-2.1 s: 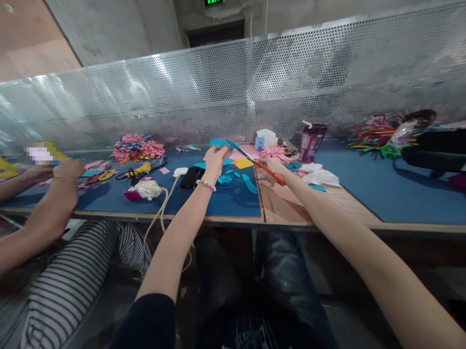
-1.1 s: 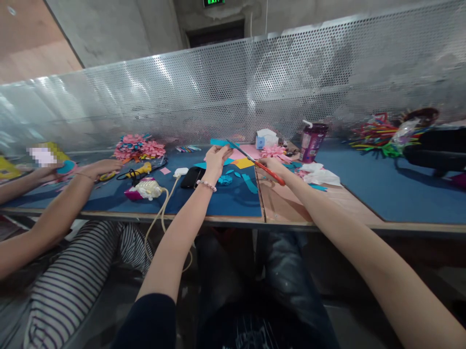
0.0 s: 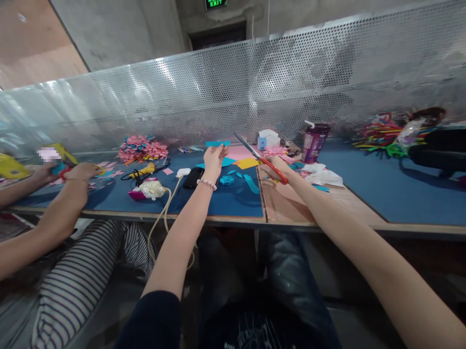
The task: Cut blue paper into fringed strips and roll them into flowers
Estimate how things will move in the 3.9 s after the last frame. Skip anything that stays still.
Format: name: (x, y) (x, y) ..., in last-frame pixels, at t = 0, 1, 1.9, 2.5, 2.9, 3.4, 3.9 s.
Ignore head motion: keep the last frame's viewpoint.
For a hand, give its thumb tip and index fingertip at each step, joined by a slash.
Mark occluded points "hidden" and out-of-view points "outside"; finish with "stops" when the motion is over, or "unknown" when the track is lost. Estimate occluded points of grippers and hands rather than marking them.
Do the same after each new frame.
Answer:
narrow blue paper strip: (218, 143) (218, 154) (220, 150) (220, 150) (226, 153) (224, 150) (229, 142)
left hand: (223, 144)/(220, 146) (225, 150)/(224, 149) (228, 147)/(224, 146) (227, 148)/(226, 145) (233, 152)/(230, 146) (232, 149)/(228, 148) (234, 141)/(229, 145)
right hand: (260, 167)/(264, 169) (252, 164)/(263, 164) (257, 158)/(267, 165) unknown

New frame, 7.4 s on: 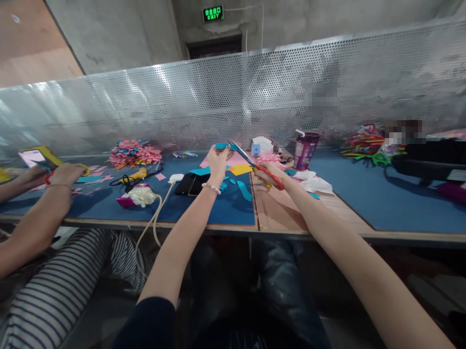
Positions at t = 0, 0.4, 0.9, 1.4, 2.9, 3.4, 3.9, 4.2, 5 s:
scissors with red and yellow handles: (256, 167) (256, 167) (256, 167) (255, 168) (262, 175) (266, 176) stops
narrow blue paper strip: (222, 146) (222, 146) (222, 147) (221, 146) (213, 155) (216, 158) (219, 161) (220, 161) (224, 160)
left hand: (230, 145)/(227, 147) (230, 145)/(227, 147) (230, 146)/(227, 147) (230, 146)/(227, 147) (218, 159)/(217, 160) (221, 161)/(220, 164) (221, 163)/(219, 167) (222, 163)/(220, 167) (226, 164)/(226, 166)

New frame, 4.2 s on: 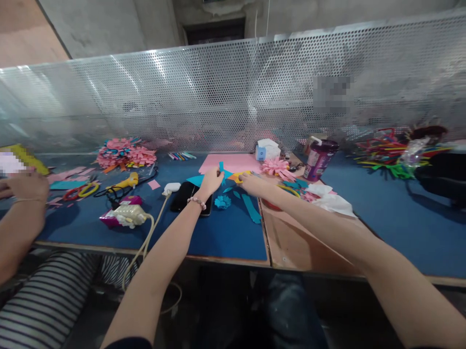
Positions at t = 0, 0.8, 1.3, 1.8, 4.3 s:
scissors with red and yellow handles: (277, 192) (277, 192) (277, 192) (271, 192) (283, 178)
narrow blue paper strip: (221, 168) (226, 168) (234, 173) (237, 210) (234, 215)
large blue paper sheet: (208, 179) (208, 179) (208, 179) (208, 179) (203, 165)
left hand: (224, 172)/(222, 177) (230, 174)/(229, 176) (237, 181)/(237, 178) (242, 215)/(236, 209) (189, 169)/(188, 168)
right hand: (242, 188)/(241, 187) (257, 198)/(260, 200) (299, 181)/(298, 182) (277, 186)/(279, 186) (275, 176)/(279, 179)

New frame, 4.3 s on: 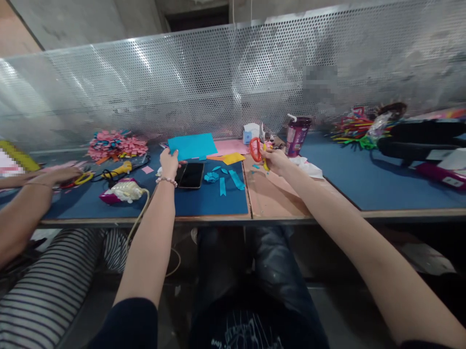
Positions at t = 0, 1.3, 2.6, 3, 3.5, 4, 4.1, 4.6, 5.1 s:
large blue paper sheet: (192, 146) (207, 125) (215, 125) (212, 125) (213, 124) (220, 126) (218, 125) (212, 123) (214, 125)
left hand: (180, 150)/(179, 151) (196, 145)/(196, 144) (204, 144)/(202, 143) (204, 144)/(202, 143) (208, 147)/(206, 144) (213, 149)/(212, 146) (211, 148)/(210, 145) stops

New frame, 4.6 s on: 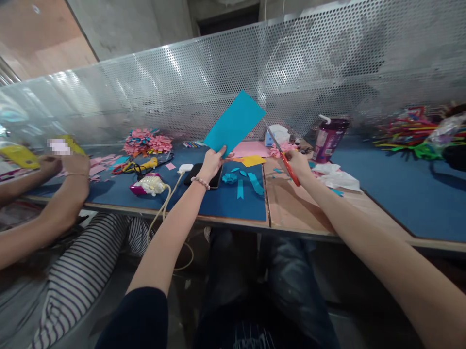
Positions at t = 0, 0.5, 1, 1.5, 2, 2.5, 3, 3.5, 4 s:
large blue paper sheet: (234, 124) (237, 126) (241, 130) stops

